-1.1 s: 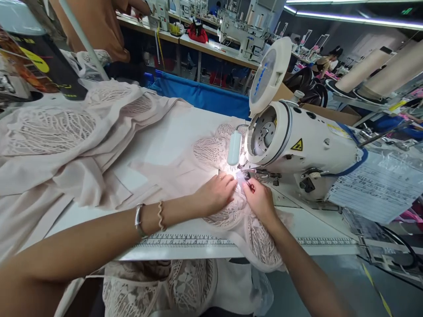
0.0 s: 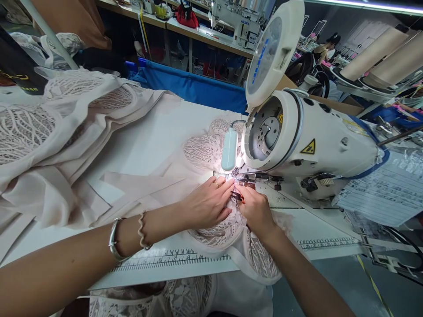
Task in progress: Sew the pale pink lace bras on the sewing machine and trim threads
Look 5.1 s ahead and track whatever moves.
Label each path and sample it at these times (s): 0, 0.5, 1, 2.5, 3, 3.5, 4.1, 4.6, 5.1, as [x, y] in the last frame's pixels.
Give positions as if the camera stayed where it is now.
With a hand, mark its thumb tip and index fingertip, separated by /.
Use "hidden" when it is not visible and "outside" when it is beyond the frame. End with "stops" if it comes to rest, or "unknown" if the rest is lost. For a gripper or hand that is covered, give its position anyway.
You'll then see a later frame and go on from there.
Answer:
pale pink lace bra: [221, 220] [221, 220] [222, 220] [223, 210] [224, 205] [226, 199] [226, 195] stops
small dark thread snips: [237, 196] [236, 196] [237, 197] [250, 214] [249, 205] [248, 202] [248, 198] [252, 196] [256, 212]
left hand: [232, 208]/[232, 190] [232, 208]/[234, 185] [231, 205]/[233, 187] [229, 205]/[230, 204] unknown
right hand: [241, 193]/[232, 184] [244, 194]/[233, 182] [246, 197]/[233, 183] [245, 208]/[245, 210] [255, 205]/[237, 185] [251, 199]/[235, 186] [250, 194]/[233, 185] [252, 194]/[244, 186] [262, 203]/[240, 195]

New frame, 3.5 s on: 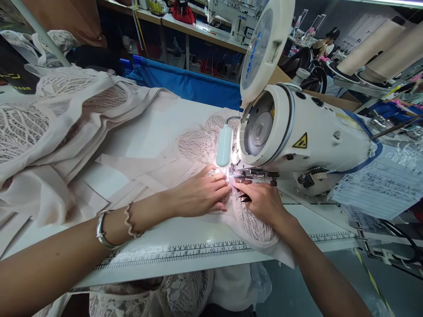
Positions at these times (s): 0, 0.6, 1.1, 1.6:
small dark thread snips: [245, 198] [245, 195] [249, 193] [253, 208]
right hand: [248, 196]/[232, 183] [248, 191]/[231, 182] [249, 190]/[241, 183] [259, 199]/[237, 192]

